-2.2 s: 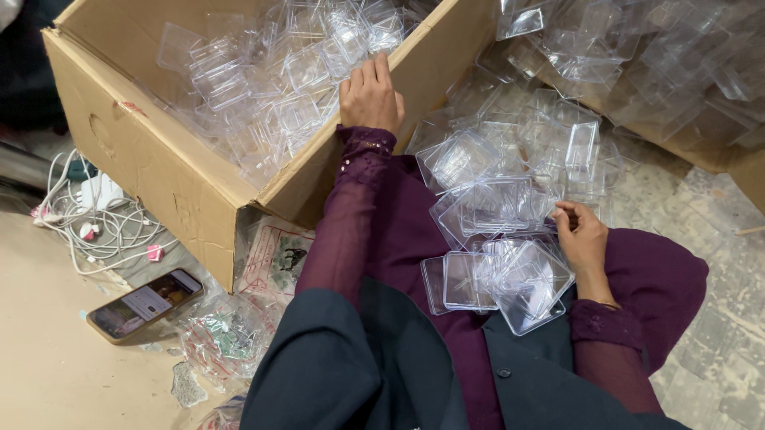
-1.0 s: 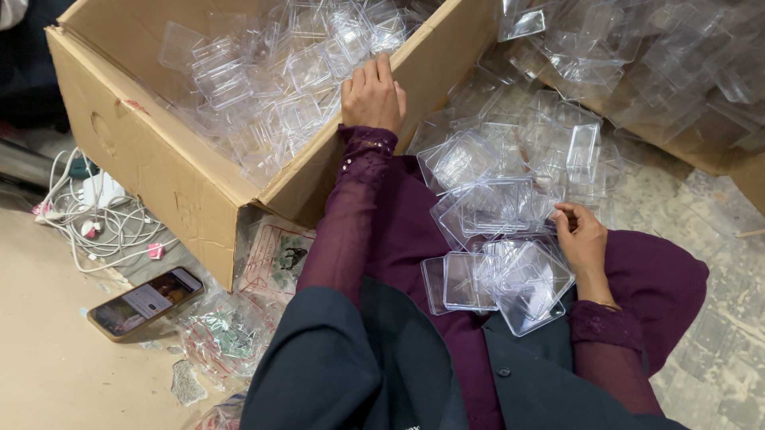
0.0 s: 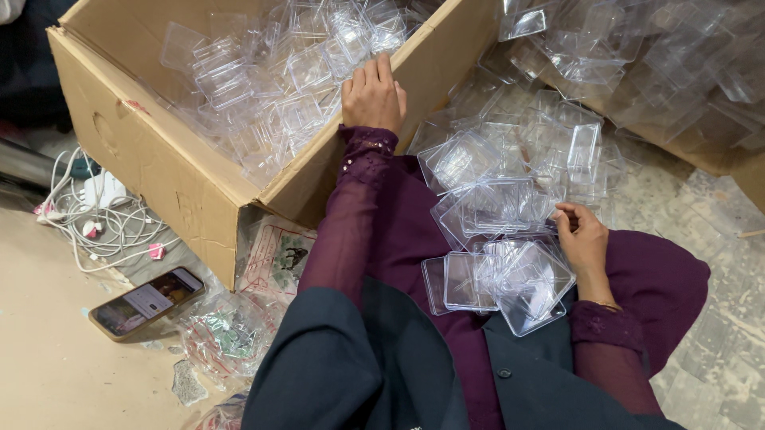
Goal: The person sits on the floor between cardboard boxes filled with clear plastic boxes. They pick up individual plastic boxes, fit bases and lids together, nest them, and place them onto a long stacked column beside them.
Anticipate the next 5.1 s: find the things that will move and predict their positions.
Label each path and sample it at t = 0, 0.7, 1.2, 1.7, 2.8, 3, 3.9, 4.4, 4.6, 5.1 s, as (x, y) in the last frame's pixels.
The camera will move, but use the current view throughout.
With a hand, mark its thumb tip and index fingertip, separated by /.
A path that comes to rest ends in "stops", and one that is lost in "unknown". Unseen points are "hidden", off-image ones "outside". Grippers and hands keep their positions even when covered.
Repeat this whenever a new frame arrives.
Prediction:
clear plastic box half: hidden hidden hidden hidden hidden (502, 136) (452, 135) (454, 139) (451, 138) (450, 144)
clear plastic box half: hidden hidden hidden hidden hidden hidden hidden (513, 200) (500, 194) (481, 156)
left hand: (394, 84)/(381, 53) (411, 77)/(382, 57) outside/(314, 27) (271, 17)/(345, 61) (443, 113)/(455, 122) (452, 117)/(474, 116) (418, 107)/(454, 109) (418, 107)/(455, 111) (417, 108)/(455, 111) (428, 112)/(467, 125)
right hand: (561, 214)/(560, 205) (554, 211)/(556, 203) (548, 209)/(551, 201) (533, 211)/(538, 202) (561, 122)/(565, 105) (546, 139)/(533, 129) (490, 203)/(492, 184) (528, 172)/(527, 164) (516, 186)/(514, 173) (478, 169)/(497, 136)

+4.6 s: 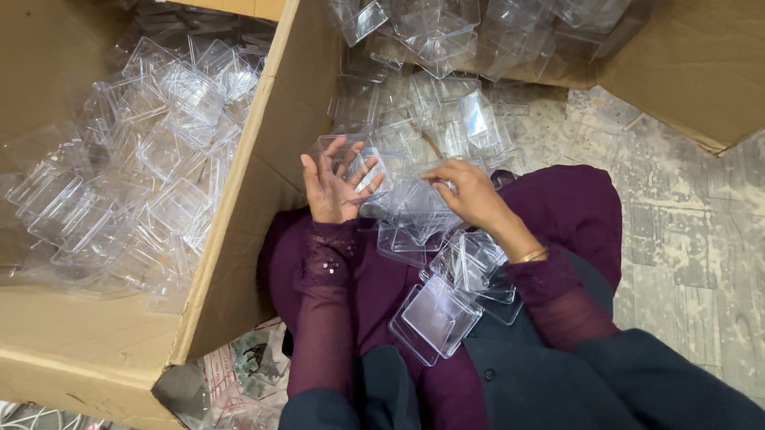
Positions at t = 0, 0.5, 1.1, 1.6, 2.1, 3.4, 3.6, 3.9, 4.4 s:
clear plastic box half: (351, 168) (354, 174) (368, 184) (372, 186) (405, 184) (573, 148) (627, 136) hidden hidden
clear plastic box half: (424, 201) (389, 183) (396, 179) (395, 183) (427, 183) (573, 153) (628, 142) hidden hidden
left hand: (302, 158)/(342, 138) (315, 155)/(361, 146) (343, 157)/(381, 150) (346, 160)/(383, 152) (365, 166)/(387, 152) (171, 69)/(50, 15) (326, 60)/outside (383, 113)/(367, 94) (377, 93)/(374, 86)
right hand: (434, 186)/(426, 175) (392, 195)/(394, 157) (395, 224)/(385, 131) (394, 230)/(379, 142) (422, 222)/(427, 136) (561, 176)/(606, 124) (600, 167)/(665, 127) (624, 197)/(690, 183) (613, 183)/(677, 164)

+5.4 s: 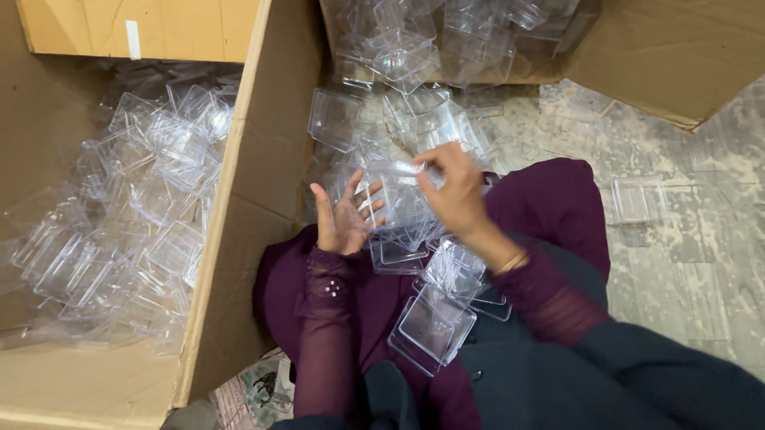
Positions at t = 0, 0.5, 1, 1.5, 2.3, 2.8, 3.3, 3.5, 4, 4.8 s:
clear plastic box half: (356, 203) (358, 208) (364, 201) (364, 202) (276, 166) (238, 123) (379, 208) (380, 205) (377, 206) (389, 214)
clear plastic box half: (400, 191) (391, 202) (391, 196) (390, 196) (425, 185) (450, 172) (411, 196) (407, 201) (402, 202) (403, 211)
left hand: (311, 187)/(362, 172) (323, 187)/(367, 172) (336, 190)/(379, 176) (338, 191)/(381, 176) (279, 190)/(193, 134) (235, 164)/(143, 57) (349, 201)/(377, 182) (358, 195)/(384, 178) (354, 196)/(387, 178) (402, 240)/(397, 195)
right hand: (417, 176)/(421, 164) (391, 238)/(385, 174) (392, 236)/(376, 151) (394, 240)/(377, 156) (426, 219)/(429, 141) (454, 207)/(463, 131) (407, 244)/(399, 152) (401, 247)/(388, 159) (408, 246)/(390, 162) (412, 246)/(387, 170)

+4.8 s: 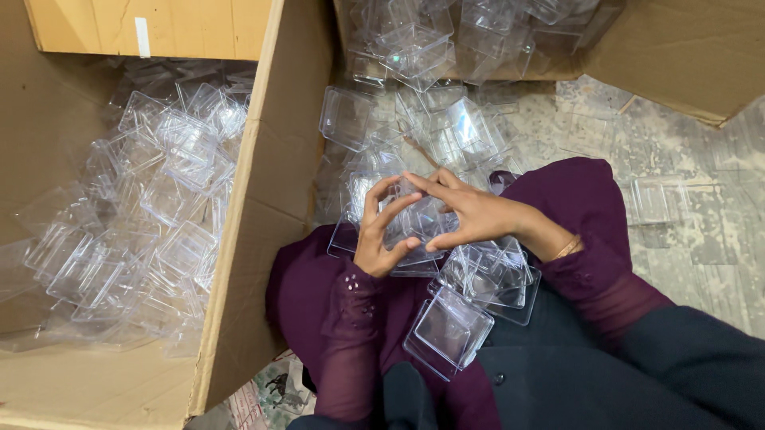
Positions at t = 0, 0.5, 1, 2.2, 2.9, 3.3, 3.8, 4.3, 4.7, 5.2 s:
clear plastic box half: (409, 217) (410, 218) (415, 219) (696, 176) (683, 189) stops
clear plastic box half: (424, 215) (426, 216) (430, 217) (707, 176) (694, 187) stops
clear plastic box half: hidden hidden hidden hidden (306, 182) (355, 156) (375, 203) (374, 212) (379, 213) (385, 207)
clear plastic box half: hidden hidden hidden hidden hidden hidden (430, 232) (442, 201) (416, 220) (435, 209)
left hand: (421, 244)/(415, 197) (421, 242)/(416, 194) (413, 233)/(421, 198) (378, 129)/(370, 123) (299, 189)/(292, 167) (344, 184)/(321, 162) (390, 224)/(368, 184) (315, 208)/(370, 180) (330, 202)/(383, 182) (349, 196)/(385, 178)
right hand: (430, 249)/(404, 171) (430, 250)/(408, 175) (431, 246)/(412, 181) (671, 178)/(757, 142) (656, 177)/(712, 156) (595, 139)/(590, 135) (430, 234)/(416, 220) (445, 229)/(457, 169) (423, 258)/(416, 181) (432, 251)/(431, 172)

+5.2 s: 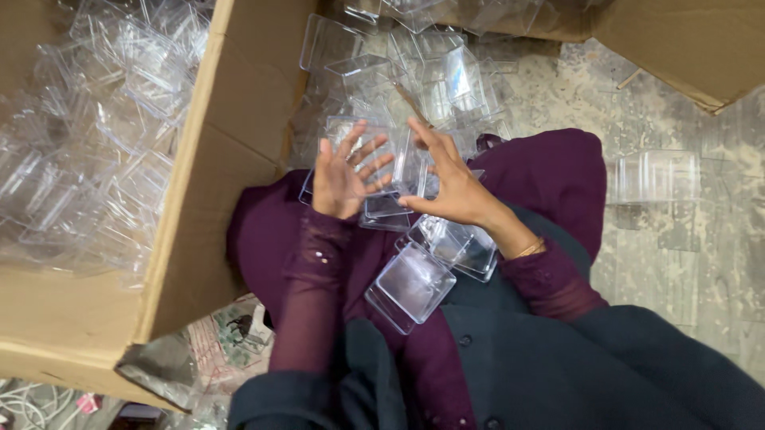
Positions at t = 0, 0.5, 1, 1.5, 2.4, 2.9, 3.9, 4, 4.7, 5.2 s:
clear plastic box half: (361, 155) (405, 166) (305, 143) (339, 152) (436, 160) (438, 156) (726, 171) (708, 174) hidden hidden
clear plastic box half: (412, 161) (449, 160) (514, 126) (510, 134) (476, 157) (477, 151) (742, 170) (723, 173) hidden hidden
left hand: (323, 138)/(365, 124) (376, 139)/(411, 137) (245, 147)/(294, 120) (276, 144)/(327, 125) (415, 132)/(443, 134) (418, 128)/(448, 131) (356, 95)/(352, 54) (360, 98)/(352, 54) (325, 341)/(328, 338) outside
right hand: (404, 205)/(412, 121) (428, 210)/(445, 108) (494, 154)/(525, 86) (487, 172)/(520, 99) (449, 216)/(464, 113) (449, 214)/(471, 111) (686, 176)/outside (671, 181)/(747, 156) unknown

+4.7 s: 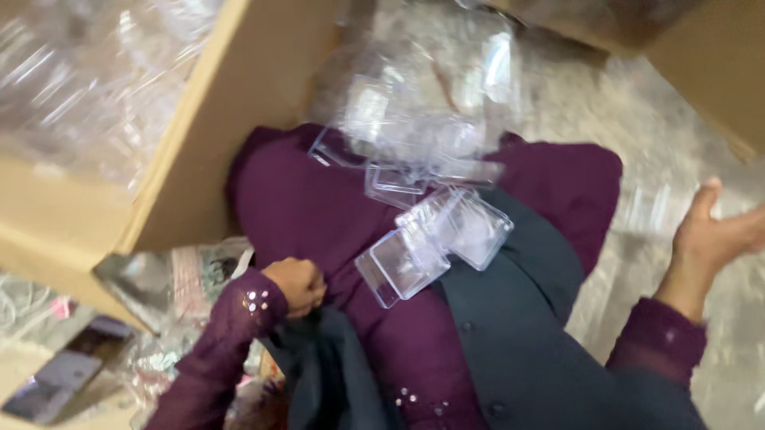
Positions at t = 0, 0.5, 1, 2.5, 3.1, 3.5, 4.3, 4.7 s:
clear plastic box half: hidden hidden hidden hidden (401, 35) (421, 60) (408, 143) (411, 142)
clear plastic box half: hidden hidden hidden hidden (422, 162) (503, 122) (442, 142) (443, 144)
smartphone in tan case: (68, 368) (68, 368) (73, 363) outside hidden hidden hidden hidden
left hand: (305, 300)/(308, 298) (132, 385)/(117, 370) (35, 384)/(20, 384) unknown

